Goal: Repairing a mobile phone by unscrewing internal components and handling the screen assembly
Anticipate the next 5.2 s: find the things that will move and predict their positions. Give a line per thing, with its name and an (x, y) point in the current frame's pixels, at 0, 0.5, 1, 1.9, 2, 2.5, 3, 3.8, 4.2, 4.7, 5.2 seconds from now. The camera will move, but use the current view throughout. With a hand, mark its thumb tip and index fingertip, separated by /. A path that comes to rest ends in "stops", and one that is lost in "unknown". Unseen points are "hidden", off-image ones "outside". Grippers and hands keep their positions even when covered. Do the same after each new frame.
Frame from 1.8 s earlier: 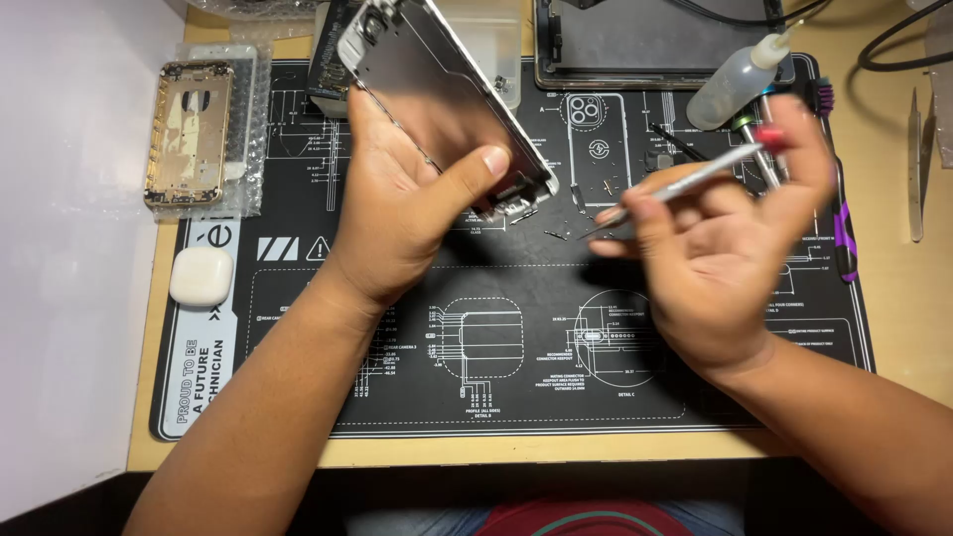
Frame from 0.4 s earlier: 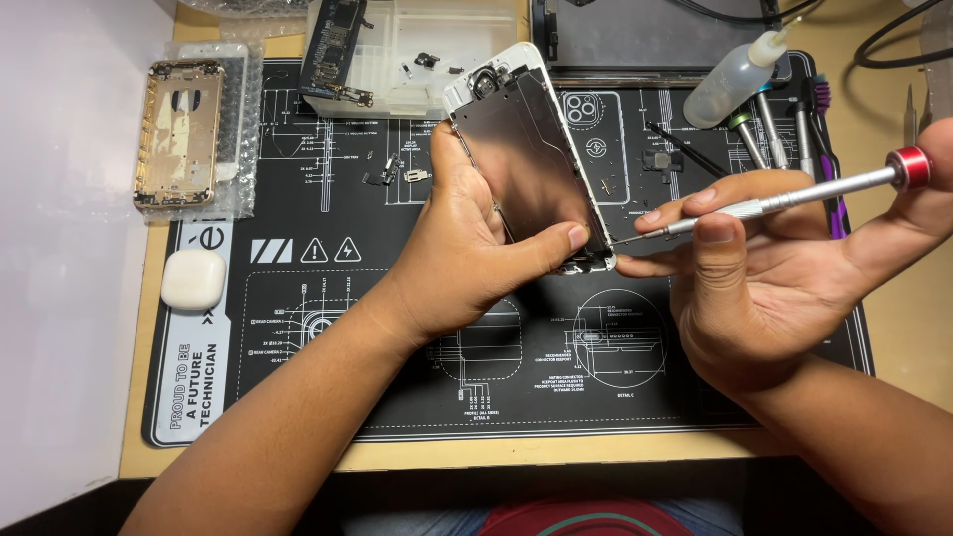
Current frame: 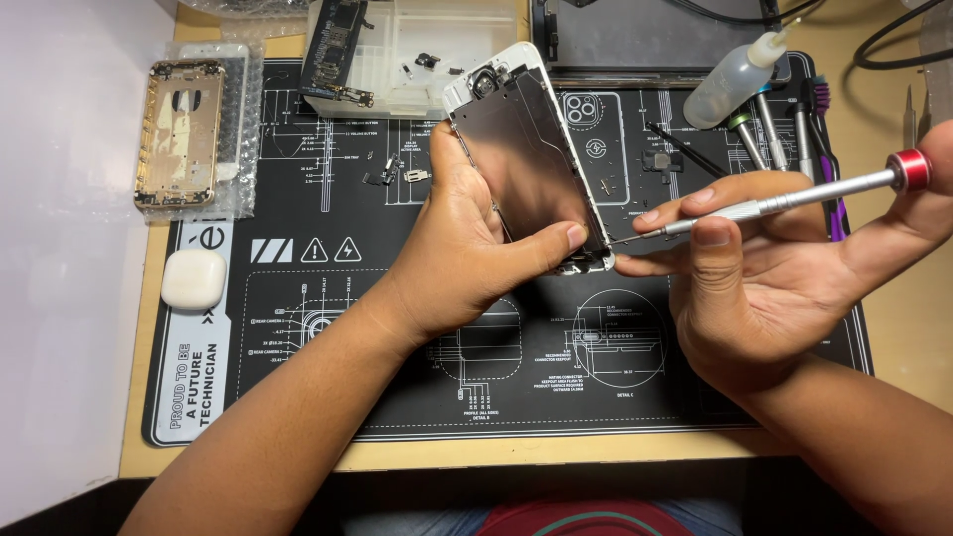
white phone screen assembly: (527, 161) (526, 160) (519, 156) (517, 151) (513, 149) (517, 151) (506, 142) (334, 45) (329, 37) (323, 42) (358, 80)
silver screwdriver with red cap: (774, 203) (769, 205) (766, 205) (755, 195) (755, 196) (750, 189) (744, 184) (695, 187) (649, 169) (634, 156) (613, 116)
left hand: (578, 229)/(497, 172) (575, 227)/(498, 172) (572, 221)/(497, 170) (571, 216)/(490, 167) (568, 215)/(485, 166) (571, 216)/(490, 164) (565, 208)/(483, 157) (430, 105)/(301, 78) (418, 90)/(298, 61) (414, 85)/(297, 54) (453, 122)/(330, 47)
right hand: (711, 207)/(885, 147) (709, 201)/(891, 145) (729, 205)/(917, 149) (727, 207)/(903, 140) (717, 205)/(903, 147) (724, 199)/(900, 132) (696, 195)/(893, 134) (681, 190)/(682, 168) (635, 178)/(714, 89) (617, 174)/(639, 109) (600, 122)/(600, 100)

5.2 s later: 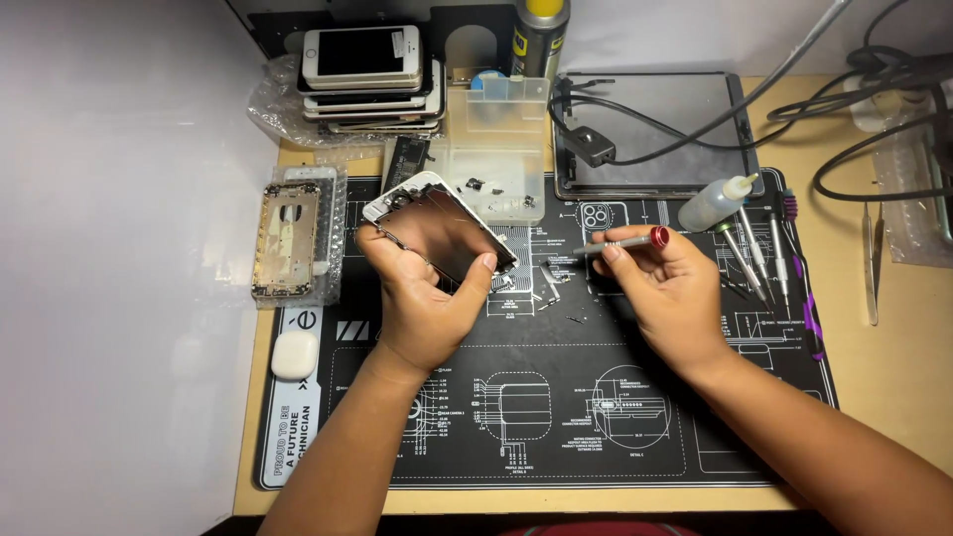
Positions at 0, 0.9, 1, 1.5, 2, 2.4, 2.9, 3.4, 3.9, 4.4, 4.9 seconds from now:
white phone screen assembly: (438, 232) (447, 236) (446, 235) (448, 234) (449, 236) (443, 236) (439, 234) (444, 237) (446, 238) (469, 248) (520, 304)
silver screwdriver with red cap: (619, 244) (619, 274) (618, 272) (593, 268) (589, 267) (620, 268) (600, 287) (597, 289) (597, 288) (646, 272) (684, 311)
left hand: (503, 256)/(421, 213) (500, 256)/(435, 225) (500, 256)/(434, 225) (497, 255)/(437, 222) (496, 255)/(435, 221) (495, 254)/(426, 221) (502, 254)/(422, 221) (502, 257)/(423, 215) (501, 260)/(428, 224) (500, 253)/(454, 216) (527, 266)/(521, 262)
right hand: (610, 249)/(610, 232) (610, 277)/(611, 268) (612, 276)/(610, 268) (590, 272)/(586, 259) (589, 269)/(583, 259) (623, 274)/(644, 230) (603, 294)/(639, 239) (599, 295)/(629, 242) (600, 293)/(629, 240) (652, 277)/(710, 228) (693, 317)/(778, 292)

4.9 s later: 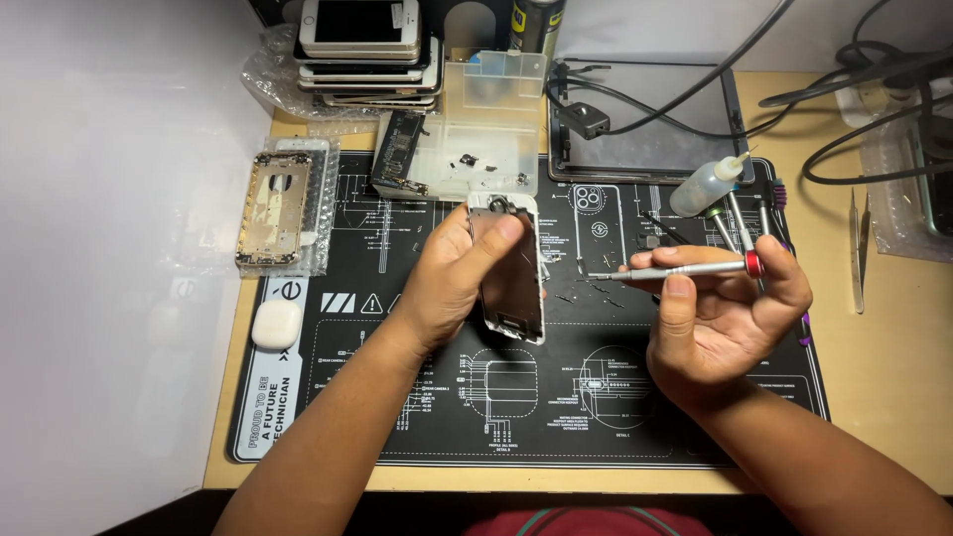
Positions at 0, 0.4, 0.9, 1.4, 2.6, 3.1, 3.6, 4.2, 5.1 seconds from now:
white phone screen assembly: (506, 268) (530, 306) (545, 315) (547, 303) (550, 335) (552, 336) (552, 336) (558, 336) (562, 321)
silver screwdriver with red cap: (670, 271) (691, 283) (694, 292) (687, 289) (714, 290) (703, 295) (700, 296) (699, 301) (697, 276)
left hand: (515, 227)/(509, 227) (555, 266)/(537, 261) (547, 269)/(547, 263) (543, 251)/(538, 250) (570, 286)/(557, 260) (576, 289)/(560, 270) (577, 290)/(559, 272) (581, 291)/(563, 275) (576, 282)/(556, 261)
right hand: (679, 278)/(764, 245) (696, 290)/(785, 274) (693, 295)/(785, 291) (687, 290)/(777, 291) (719, 292)/(826, 278) (708, 297)/(806, 288) (701, 298)/(793, 287) (694, 304)/(791, 296) (695, 275)/(788, 261)

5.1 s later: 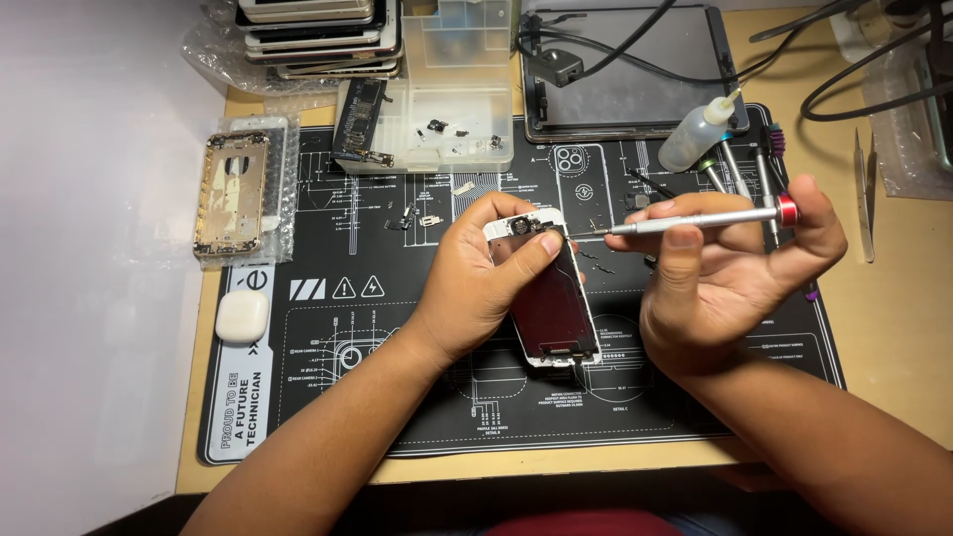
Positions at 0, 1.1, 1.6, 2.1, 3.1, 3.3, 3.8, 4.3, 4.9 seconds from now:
white phone screen assembly: (542, 287) (545, 289) (546, 291) (551, 284) (552, 284) (553, 287) (550, 281) (551, 282) (470, 241)
silver screwdriver with red cap: (688, 222) (691, 218) (693, 220) (692, 209) (696, 208) (696, 207) (690, 203) (694, 204) (689, 215)
left hand: (555, 242)/(533, 222) (526, 223)/(539, 220) (536, 234)/(544, 224) (529, 229)/(530, 229) (531, 230)/(526, 221) (536, 231)/(530, 225) (528, 227)/(524, 222) (533, 230)/(527, 222) (455, 179)/(457, 172)
right hand: (686, 221)/(793, 192) (680, 223)/(797, 188) (680, 220)/(804, 190) (678, 210)/(801, 168) (678, 215)/(807, 170) (689, 208)/(801, 164) (676, 212)/(799, 162) (675, 213)/(802, 161) (657, 256)/(668, 229)

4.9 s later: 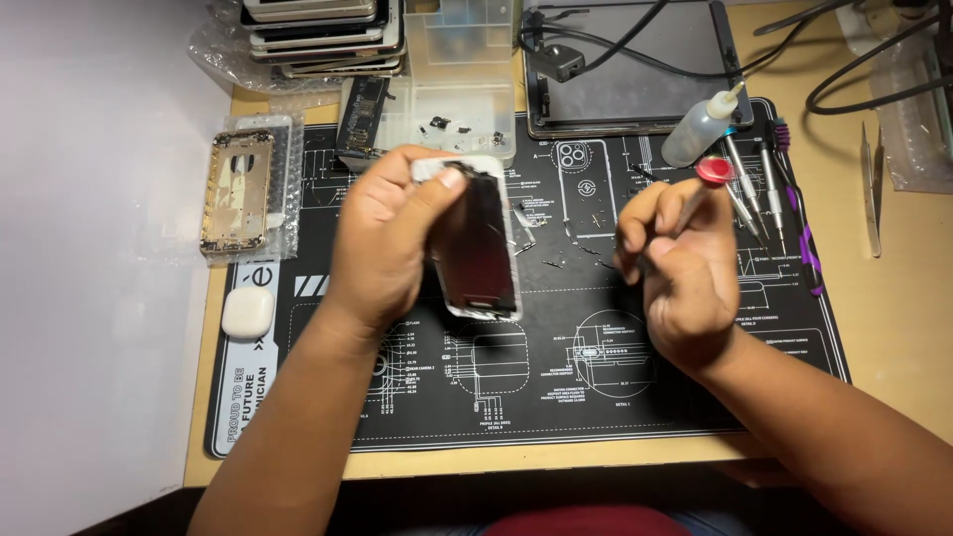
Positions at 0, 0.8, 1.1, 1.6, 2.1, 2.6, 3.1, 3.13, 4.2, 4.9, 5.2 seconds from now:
white phone screen assembly: (471, 238) (547, 269) (544, 270) (541, 280) (545, 276) (538, 262) (536, 267) (536, 267) (536, 266) (533, 265) (532, 258)
silver screwdriver with red cap: (688, 211) (649, 220) (645, 221) (632, 231) (638, 226) (646, 223) (639, 229) (640, 229) (637, 231) (636, 230) (642, 225)
left hand: (455, 177)/(457, 170) (495, 219)/(504, 210) (492, 216)/(496, 211) (478, 218)/(476, 233) (489, 221)/(489, 220) (504, 217)/(495, 210) (484, 221)/(482, 219) (487, 221)/(484, 217) (488, 216)/(493, 207) (492, 210)/(501, 200) (502, 213)/(492, 189)
right hand: (656, 252)/(667, 225) (573, 255)/(629, 242) (572, 254)/(628, 243) (560, 265)/(615, 256) (566, 259)/(620, 250) (570, 252)/(627, 246) (566, 258)/(622, 250) (566, 257)/(623, 250) (565, 257)/(618, 251) (564, 257)/(617, 253) (568, 258)/(625, 244)

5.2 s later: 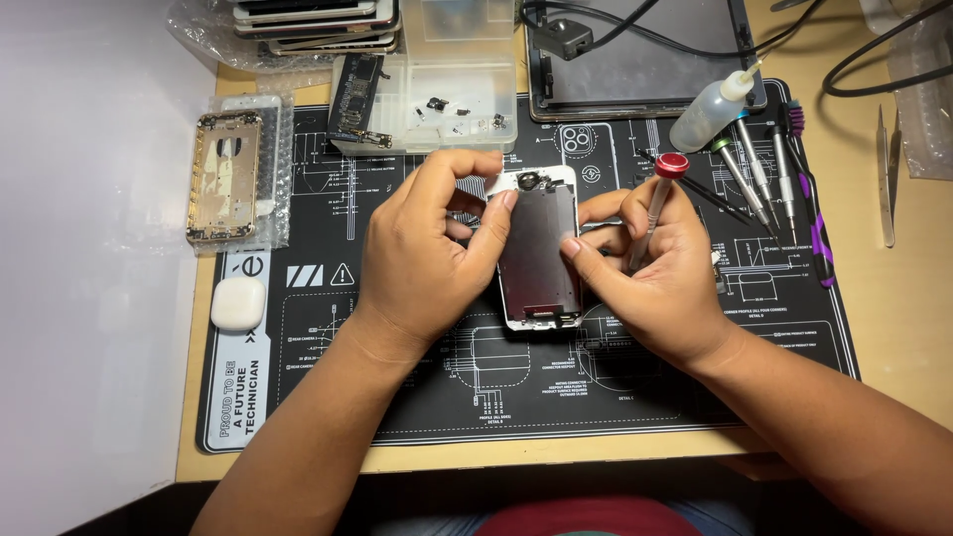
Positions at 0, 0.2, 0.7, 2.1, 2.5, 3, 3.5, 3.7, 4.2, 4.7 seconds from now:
white phone screen assembly: (536, 247) (537, 244) (523, 278) (531, 277) (532, 281) (527, 283) (528, 281) (529, 281) (538, 272) (539, 268)
silver screwdriver with red cap: (654, 211) (658, 209) (699, 230) (643, 214) (638, 213) (627, 213) (629, 214) (627, 213) (633, 218) (633, 217)
left hand: (505, 198)/(495, 172) (520, 201)/(480, 145) (529, 254)/(551, 195) (539, 265)/(557, 214) (550, 240)/(559, 219) (539, 254)/(553, 205) (558, 257)/(560, 209) (540, 251)/(558, 206) (545, 238)/(533, 233) (550, 231)/(550, 222)
right hand: (574, 246)/(635, 232) (574, 249)/(637, 235) (630, 209)/(643, 225) (576, 224)/(575, 216) (572, 229)/(572, 226) (566, 238)/(564, 238) (568, 236)/(566, 239) (565, 240)/(562, 238) (577, 228)/(581, 240) (577, 230)/(578, 242)

